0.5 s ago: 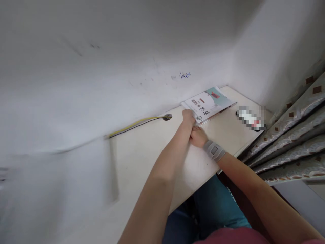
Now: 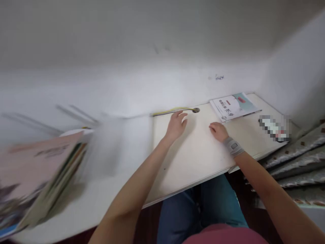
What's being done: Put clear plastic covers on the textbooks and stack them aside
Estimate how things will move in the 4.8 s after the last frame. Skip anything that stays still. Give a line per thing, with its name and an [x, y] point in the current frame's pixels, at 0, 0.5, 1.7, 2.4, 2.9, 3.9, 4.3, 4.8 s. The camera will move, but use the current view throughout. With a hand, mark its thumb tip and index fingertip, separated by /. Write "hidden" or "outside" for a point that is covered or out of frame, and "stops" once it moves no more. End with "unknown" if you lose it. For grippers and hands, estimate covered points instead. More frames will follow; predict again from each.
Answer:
pink history textbook with blue stripe: [31, 178] [31, 178] [31, 178] [31, 178] [31, 178] [20, 197] outside [175, 150]
clear plastic book cover: hidden [120, 149] [152, 151] [183, 162] [178, 167] stops
left hand: [185, 119]/[186, 115] [149, 154]/[144, 156] [119, 179]/[130, 175] [132, 194]/[136, 193] [106, 200]/[106, 191] [48, 196]/[50, 187] outside [140, 147]/[150, 136]
right hand: [211, 129]/[208, 128] [213, 130]/[209, 128] [199, 148]/[200, 134] [222, 165]/[217, 153] [223, 160]/[218, 149] [228, 152]/[226, 142] [226, 152]/[226, 143] [225, 151]/[224, 143]

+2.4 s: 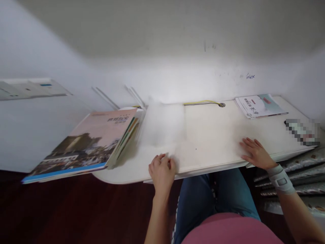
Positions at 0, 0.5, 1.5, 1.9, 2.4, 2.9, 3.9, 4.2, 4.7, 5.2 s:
pink history textbook with blue stripe: [86, 143] [86, 143] [101, 146] [74, 110] [207, 132] [213, 137] [204, 139] [204, 140] [202, 140] [194, 137]
clear plastic book cover: [213, 144] [212, 145] [212, 145] [212, 145] [212, 145] [212, 145] [227, 139] [223, 141] [209, 143] [201, 141]
left hand: [170, 161]/[172, 162] [158, 158]/[157, 153] [122, 147]/[121, 142] [47, 141]/[46, 132] [192, 120]/[195, 115] [193, 139]/[194, 137] [183, 143]/[186, 137] [184, 144]/[180, 138] [167, 148]/[171, 143] [171, 147]/[170, 150]
right hand: [243, 155]/[239, 144] [245, 151]/[241, 140] [249, 146]/[247, 137] stops

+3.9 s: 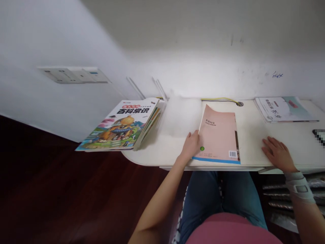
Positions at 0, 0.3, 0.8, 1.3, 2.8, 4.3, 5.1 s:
pink history textbook with blue stripe: [218, 136] [218, 137] [217, 137] [209, 133] [204, 136] [212, 139] [212, 139]
clear plastic book cover: [244, 139] [239, 141] [224, 141] [216, 137] [230, 139] [258, 134] [256, 135]
left hand: [198, 136]/[201, 132] [199, 138]/[195, 131] [183, 139]/[186, 135] [187, 139]/[186, 142] [177, 144]/[178, 148] [244, 162]/[243, 147] [250, 169]/[249, 151]

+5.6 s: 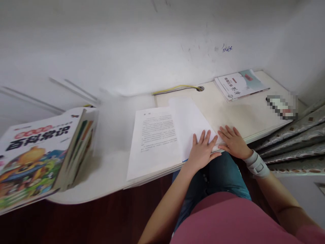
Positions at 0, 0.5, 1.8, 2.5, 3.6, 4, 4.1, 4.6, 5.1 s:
pink history textbook with blue stripe: [175, 136] [176, 136] [178, 137] [178, 136] [181, 134] [179, 134] [180, 134] [181, 133] [184, 131]
left hand: [220, 154]/[217, 136] [223, 158]/[219, 139] [223, 157]/[220, 141] [215, 139]/[208, 129] [219, 141]/[213, 127] [214, 141]/[208, 128] [215, 141]/[209, 128] [215, 140]/[210, 127] [218, 140]/[214, 128]
right hand: [218, 147]/[217, 132] [218, 149]/[218, 130] [224, 137]/[222, 127] [225, 132]/[225, 123] [225, 132]/[226, 123] [225, 131]/[225, 120] [225, 132]/[225, 120] unknown

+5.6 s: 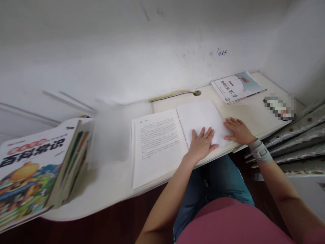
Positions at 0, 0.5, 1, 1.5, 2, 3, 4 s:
pink history textbook with blue stripe: [183, 138] [184, 137] [186, 136] [186, 136] [186, 135] [181, 141] [209, 129]
clear plastic book cover: [220, 119] [221, 119] [221, 119] [215, 124] [214, 124] [201, 130] [186, 122]
left hand: [219, 144]/[215, 130] [219, 144]/[216, 130] [217, 140]/[213, 126] [153, 152]/[142, 144] [141, 156]/[135, 148] [134, 159]/[134, 160] [190, 126]/[187, 124]
right hand: [224, 138]/[224, 123] [224, 136]/[224, 122] [225, 135]/[225, 122] [205, 147]/[204, 135] [199, 150]/[202, 136] [183, 165]/[182, 153] [221, 110]/[212, 114]

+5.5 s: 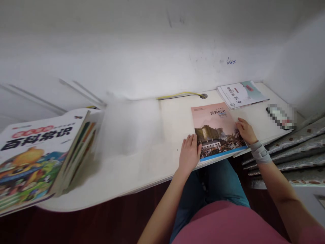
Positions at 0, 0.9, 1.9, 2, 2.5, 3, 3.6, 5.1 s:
pink history textbook with blue stripe: [217, 131] [213, 129] [210, 132] [209, 132] [207, 132] [206, 133] [204, 136] [205, 136]
clear plastic book cover: [183, 134] [183, 134] [172, 135] [172, 136] [168, 135] [169, 137] [167, 138] [173, 139]
left hand: [200, 144]/[197, 136] [231, 143]/[228, 148] [169, 156]/[164, 145] [168, 157]/[162, 146] [164, 156]/[157, 147] [163, 157]/[158, 149] [168, 159]/[161, 148] [177, 169]/[179, 153]
right hand: [236, 123]/[234, 125] [228, 130]/[224, 124] [188, 159]/[184, 147] [187, 159]/[184, 148] [184, 161]/[181, 148] [182, 163]/[179, 150] [177, 178]/[177, 157] [178, 117]/[171, 116]

